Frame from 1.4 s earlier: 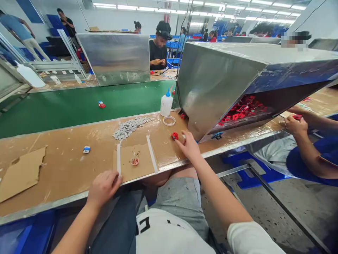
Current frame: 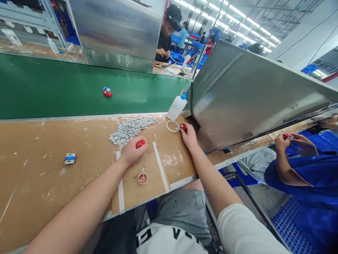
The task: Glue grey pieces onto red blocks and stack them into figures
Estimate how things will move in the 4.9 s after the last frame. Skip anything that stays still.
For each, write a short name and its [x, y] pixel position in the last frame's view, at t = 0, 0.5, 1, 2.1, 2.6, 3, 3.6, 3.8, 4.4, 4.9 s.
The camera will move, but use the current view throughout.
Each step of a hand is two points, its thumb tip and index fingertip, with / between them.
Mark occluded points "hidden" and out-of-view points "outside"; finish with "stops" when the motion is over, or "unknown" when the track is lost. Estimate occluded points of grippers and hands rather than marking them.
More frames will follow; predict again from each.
red block with grey and blue trim: [140, 143] [141, 144] [142, 144] [134, 136] [134, 136] [138, 138] [141, 145] [141, 147] stops
red block with white patch: [183, 127] [171, 144] [180, 139] [190, 125] stops
wooden cotton swab: [143, 174] [143, 174] [143, 174] [146, 175] [146, 174] [145, 175] [152, 141] [152, 141] [149, 145] [152, 149]
left hand: [147, 145]/[143, 148] [146, 147]/[144, 147] [148, 146]/[145, 146] [131, 124]/[139, 133] [142, 132]/[138, 136] [149, 140]/[142, 132] [148, 147]/[143, 141] [146, 149]/[142, 145] stops
right hand: [181, 129]/[181, 124] [167, 150]/[174, 134] [177, 141]/[179, 134] [140, 180]/[152, 175] [144, 177]/[156, 173] [144, 176]/[157, 171] [157, 136]/[161, 142] [155, 136]/[161, 143] [148, 140]/[157, 146] [151, 145]/[160, 150]

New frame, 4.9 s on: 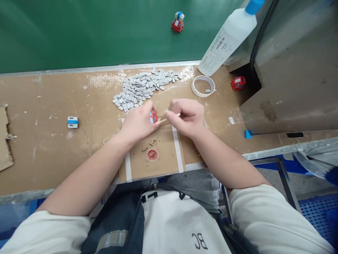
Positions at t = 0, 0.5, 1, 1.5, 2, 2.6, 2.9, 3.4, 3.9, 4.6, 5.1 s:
red block with grey and blue trim: [154, 116] [149, 113] [152, 113] [148, 108] [149, 109] [150, 110] [149, 110] [148, 109] [149, 111] stops
wooden cotton swab: [164, 120] [153, 151] stops
small flat grey piece: hidden hidden [162, 90] [155, 106] [156, 106] [154, 109] [154, 109] [153, 107] [153, 110] [153, 109] [150, 114]
left hand: [158, 120]/[154, 114] [157, 121]/[152, 110] [160, 120]/[154, 111] [156, 112]/[151, 103] [156, 114]/[152, 105] [155, 114]/[151, 107] [154, 114]/[150, 106] [154, 113]/[150, 105] [154, 114]/[150, 107] [154, 115]/[153, 105] [149, 115]/[150, 109]
right hand: [161, 117]/[176, 124] [157, 121]/[168, 121] [162, 91]/[164, 93] [159, 107]/[156, 107] [155, 106]/[156, 107] [155, 109]/[154, 111] [155, 108]/[153, 110] [154, 108]/[152, 110] [156, 109]/[153, 111] [154, 109]/[157, 109] [151, 116]/[156, 122]

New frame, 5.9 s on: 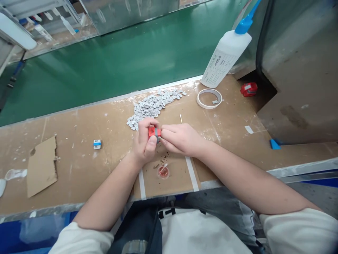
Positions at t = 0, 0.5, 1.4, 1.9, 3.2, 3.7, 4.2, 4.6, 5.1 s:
red block with grey and blue trim: [154, 133] [154, 138] [156, 137] [155, 135] [154, 132] [151, 125] [157, 123] [159, 123] [162, 125]
left hand: [154, 138]/[158, 127] [149, 138]/[157, 133] [149, 135]/[158, 133] [150, 132]/[156, 131] [158, 118]/[160, 131] [147, 109]/[155, 117] [168, 129]/[163, 114] [170, 131]/[165, 116] [170, 134]/[166, 119]
right hand: [160, 139]/[163, 143] [158, 144]/[161, 148] [159, 143]/[166, 149] [157, 139]/[167, 146] [161, 125]/[168, 131] [160, 145]/[175, 145] [163, 168]/[178, 166] [167, 168]/[182, 161] [166, 170]/[183, 163]

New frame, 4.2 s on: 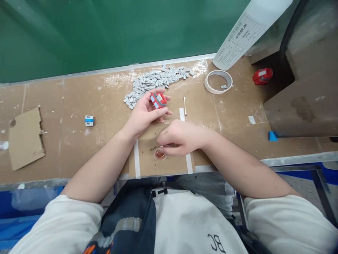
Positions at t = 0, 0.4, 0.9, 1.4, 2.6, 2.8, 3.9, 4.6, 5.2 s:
red block with grey and blue trim: [158, 101] [160, 101] [163, 104] [165, 108] stops
wooden cotton swab: [162, 150] [163, 151] [163, 151] [182, 101] [180, 102] [178, 106] [178, 106] [179, 101] [178, 104]
left hand: [170, 108]/[166, 92] [172, 111]/[168, 94] [171, 115]/[169, 98] [172, 119]/[171, 102] stops
right hand: [161, 150]/[176, 149] [165, 149]/[181, 144] [164, 151]/[182, 145] [189, 96]/[203, 109] [187, 99]/[201, 107] [184, 101]/[199, 109] [184, 102]/[198, 110] [187, 97]/[200, 106] [185, 99]/[199, 109]

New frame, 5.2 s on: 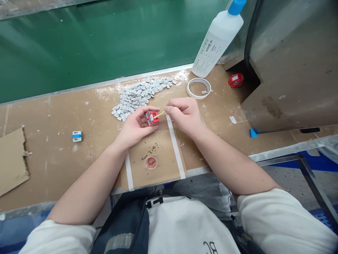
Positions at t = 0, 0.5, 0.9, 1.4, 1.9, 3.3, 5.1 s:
red block with grey and blue trim: [153, 118] [152, 118] [152, 117] [152, 116] [153, 118] [154, 118] [135, 114]
wooden cotton swab: [161, 114] [163, 111] [162, 114] [154, 159] [160, 132] [163, 117] [152, 158]
white block with blue stripe: [77, 136] [77, 136] [77, 136] [77, 136] [77, 136] [77, 136] [100, 115]
left hand: [160, 128]/[158, 111] [159, 128]/[157, 111] [159, 127]/[157, 111] [158, 126]/[157, 110] [160, 128]/[159, 112] [161, 128]/[159, 112] [143, 107]/[145, 111]
right hand: [167, 108]/[181, 116] [169, 106]/[182, 114] [169, 108]/[181, 116] [155, 157]/[171, 150] [161, 127]/[178, 131] [165, 113]/[182, 121] [97, 124]/[93, 107]

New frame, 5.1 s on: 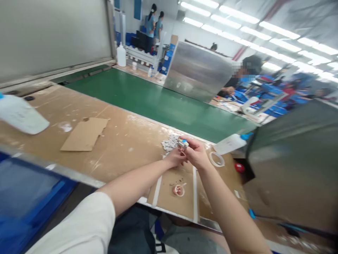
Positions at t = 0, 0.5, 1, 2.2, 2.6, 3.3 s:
red block with grey and blue trim: [181, 150] [194, 150] [188, 156] [195, 158] [196, 167] [196, 182]
white block with blue stripe: [183, 144] [209, 154] [201, 161] [203, 154] [203, 161] [206, 173]
left hand: [190, 150]/[188, 153] [199, 157]/[193, 147] [192, 147]/[186, 161] [196, 146]/[190, 165] [197, 171]/[186, 159] [204, 192]/[188, 172]
right hand: [183, 147]/[179, 139] [203, 160]/[206, 149] [197, 164]/[195, 155] [189, 164]/[199, 146] [192, 171]/[199, 151] [193, 189]/[200, 177]

